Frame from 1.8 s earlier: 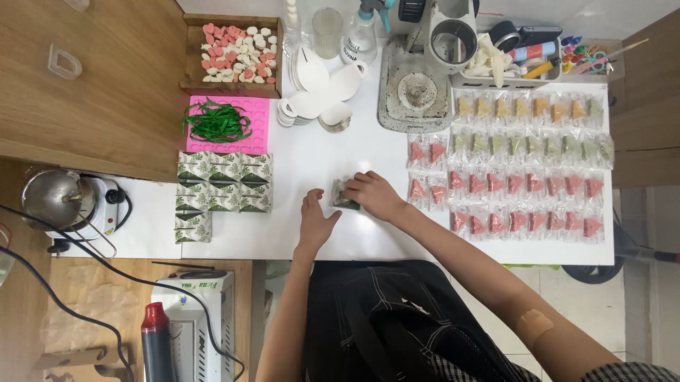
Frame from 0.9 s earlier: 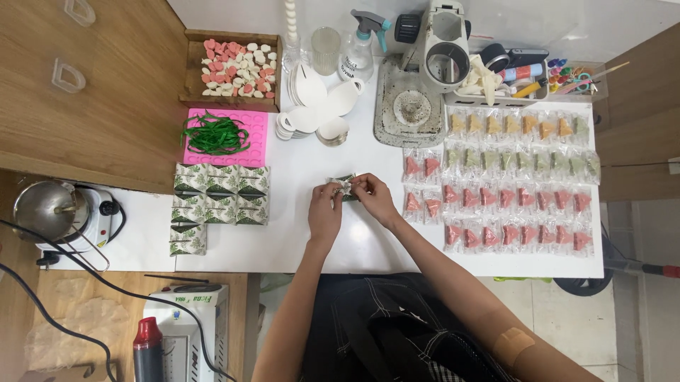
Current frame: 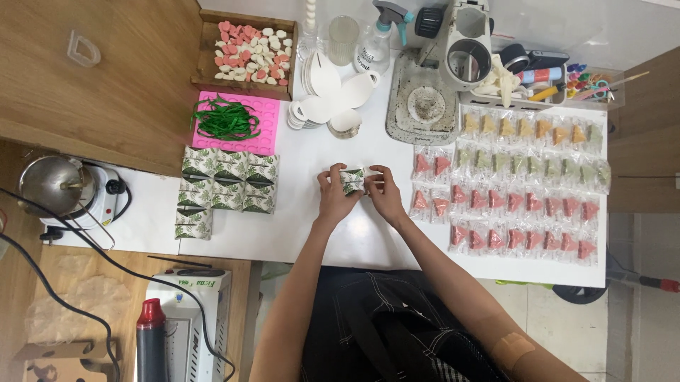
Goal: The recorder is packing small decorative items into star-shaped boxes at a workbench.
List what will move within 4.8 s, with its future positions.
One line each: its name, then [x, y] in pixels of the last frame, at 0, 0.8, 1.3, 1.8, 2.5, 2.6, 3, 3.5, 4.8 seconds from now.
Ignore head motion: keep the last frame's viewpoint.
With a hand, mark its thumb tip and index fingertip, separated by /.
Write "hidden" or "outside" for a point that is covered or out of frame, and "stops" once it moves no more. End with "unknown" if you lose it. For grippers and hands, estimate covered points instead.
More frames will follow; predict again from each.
leaf-print folding paper box: [353, 180] [242, 241] [223, 228] stops
leaf-print folding paper box: [336, 101] [336, 101] [336, 101] [336, 101] [329, 101] [335, 102] [358, 166] [358, 190] [366, 189]
pink item in clear wrapper: [420, 201] [420, 201] [420, 201] [420, 201] [420, 201] [420, 201] [420, 201] [420, 201] [388, 187]
left hand: [361, 194]/[343, 166] [258, 245]/[219, 243] [241, 233]/[198, 247] [249, 239]/[202, 254] [276, 218]/[238, 214] [288, 210]/[255, 200] [348, 194]/[354, 195] [356, 219]/[347, 212] [343, 213]/[322, 204]
right hand: [367, 181]/[371, 169] [310, 239]/[304, 226] [336, 203]/[331, 191] [362, 144]/[350, 119] [351, 130]/[350, 128] [352, 129]/[351, 125] [376, 216]/[374, 208] [426, 212]/[421, 218] [398, 193]/[408, 181]

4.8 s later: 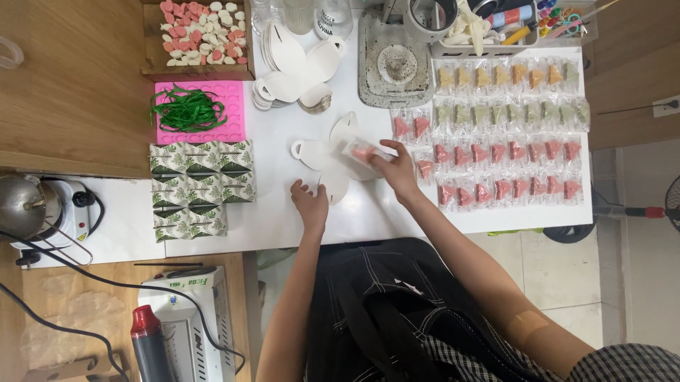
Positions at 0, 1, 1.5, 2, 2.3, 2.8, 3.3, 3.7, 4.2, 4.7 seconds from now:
pink item in clear wrapper: [362, 153] [338, 166] [338, 167] [336, 166] hidden hidden hidden hidden hidden hidden
left hand: [322, 187]/[299, 182] [328, 166]/[300, 158] [330, 169]/[311, 154] [330, 170]/[314, 149] [337, 176]/[324, 140] [344, 170]/[336, 142] [346, 173]/[335, 151] [305, 174]/[273, 162] [340, 168]/[337, 154] [347, 166]/[341, 159]
right hand: [372, 158]/[381, 144] [363, 175]/[391, 164] [350, 172]/[374, 161] [346, 162]/[351, 143] [342, 175]/[339, 147] [347, 165]/[339, 152] [346, 163]/[345, 159] [352, 164]/[347, 159] [351, 163]/[347, 157] [358, 159]/[355, 142]

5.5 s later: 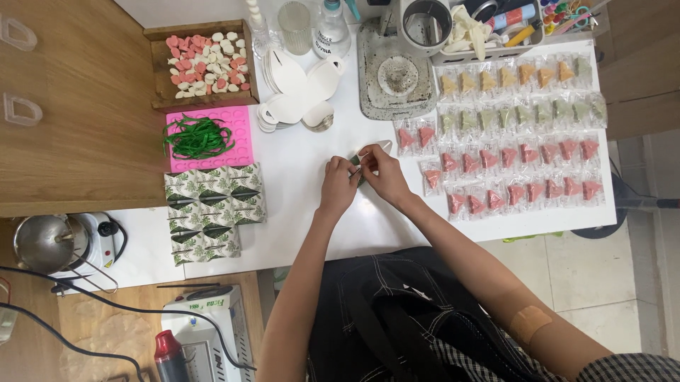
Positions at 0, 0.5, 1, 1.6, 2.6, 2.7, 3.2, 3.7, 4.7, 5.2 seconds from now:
leaf-print folding paper box: [359, 166] [359, 167] [347, 176] [346, 169] [352, 166] [352, 167] [346, 169] [328, 185] [242, 244] [241, 239]
left hand: [358, 175]/[353, 171] [356, 175]/[352, 170] [338, 191]/[322, 170] [333, 183]/[324, 167] [349, 170]/[347, 163] [348, 168]/[346, 164] [339, 167]/[339, 167] [332, 186]/[326, 183] [258, 238]/[244, 250] [257, 237]/[237, 255]
right hand: [363, 166]/[363, 154] [364, 167]/[365, 154] [351, 176]/[338, 161] [356, 168]/[355, 163] [358, 163]/[365, 163] [357, 162]/[364, 162] [358, 162]/[363, 161] [341, 169]/[345, 167] [270, 228]/[267, 227] [292, 209]/[281, 201]

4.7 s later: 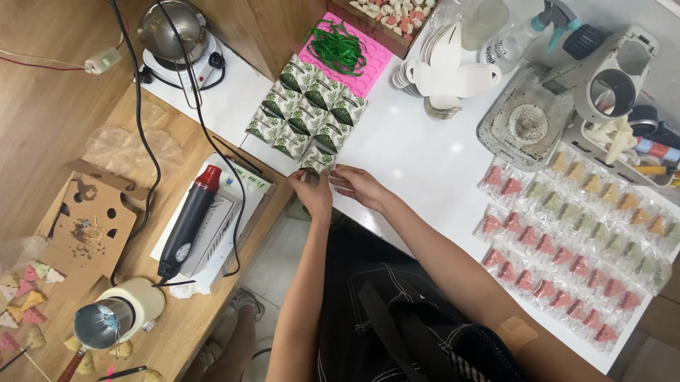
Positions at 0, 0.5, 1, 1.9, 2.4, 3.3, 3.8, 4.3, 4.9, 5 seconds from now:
leaf-print folding paper box: [317, 162] [321, 158] [344, 169] stops
leaf-print folding paper box: [445, 80] [445, 80] [460, 80] [533, 150] [476, 191] [496, 187] [578, 207] [578, 207] [490, 180] [487, 175]
pink item in clear wrapper: [493, 177] [493, 177] [493, 177] [493, 177] [493, 177] [495, 194] [480, 195] [452, 203] [438, 186] [435, 183]
left hand: [323, 169]/[303, 170] [324, 168]/[297, 169] [351, 177]/[330, 165] [418, 182]/[407, 168] [417, 190]/[405, 177] [417, 185]/[406, 168] [484, 205]/[480, 184] [450, 210]/[451, 205] [413, 195]/[396, 187] [415, 188]/[397, 181]
right hand: [339, 169]/[333, 167] [375, 168]/[369, 155] [459, 118]/[460, 119] [484, 188]/[489, 184] [500, 207]/[492, 210] [498, 199]/[499, 197] [498, 208]/[498, 217] [463, 214]/[455, 212] [440, 187]/[448, 182] [439, 185]/[450, 180]

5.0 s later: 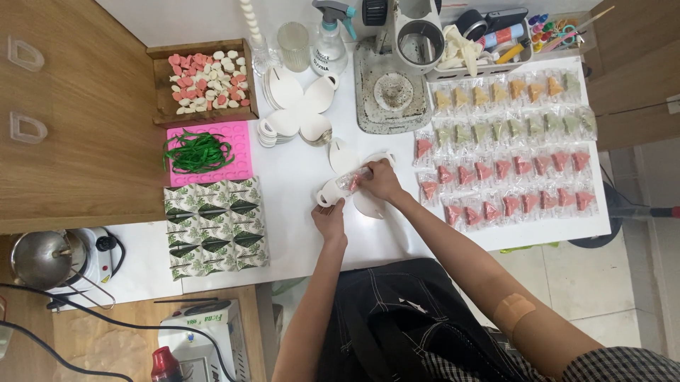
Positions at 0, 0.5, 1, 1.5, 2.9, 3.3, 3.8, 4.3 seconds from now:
leaf-print folding paper box: [355, 180] [352, 167] [355, 168] [366, 169] [361, 197] [361, 197] [369, 192] [377, 185]
left hand: [343, 199]/[327, 202] [353, 177]/[314, 194] [354, 184]/[338, 162] [365, 189]/[360, 161] [348, 191]/[347, 184] [342, 196]/[316, 175] [356, 193]/[352, 182] [357, 186]/[354, 178]
right hand: [357, 183]/[363, 170] [370, 172]/[399, 162] [364, 180]/[368, 162] [371, 189]/[365, 175] [363, 185]/[361, 182] [363, 185]/[361, 183] [364, 184]/[364, 179] [368, 180]/[367, 175]

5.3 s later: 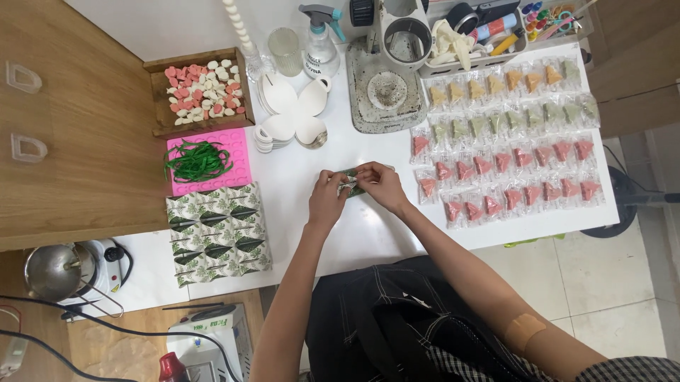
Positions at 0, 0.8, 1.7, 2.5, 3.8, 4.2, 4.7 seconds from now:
leaf-print folding paper box: [351, 183] [349, 187] [335, 187] [342, 186] [322, 190] [280, 192] [269, 196]
left hand: [349, 190]/[345, 182] [338, 198]/[321, 185] [308, 194]/[302, 179] [338, 191]/[335, 180] [318, 237]/[308, 233] [310, 262]/[304, 258] [306, 266]/[301, 262]
right hand: [359, 181]/[356, 170] [349, 189]/[343, 175] [343, 187]/[342, 182] [350, 184]/[348, 178] [331, 188]/[331, 182] [286, 187]/[286, 185] [274, 193]/[274, 189]

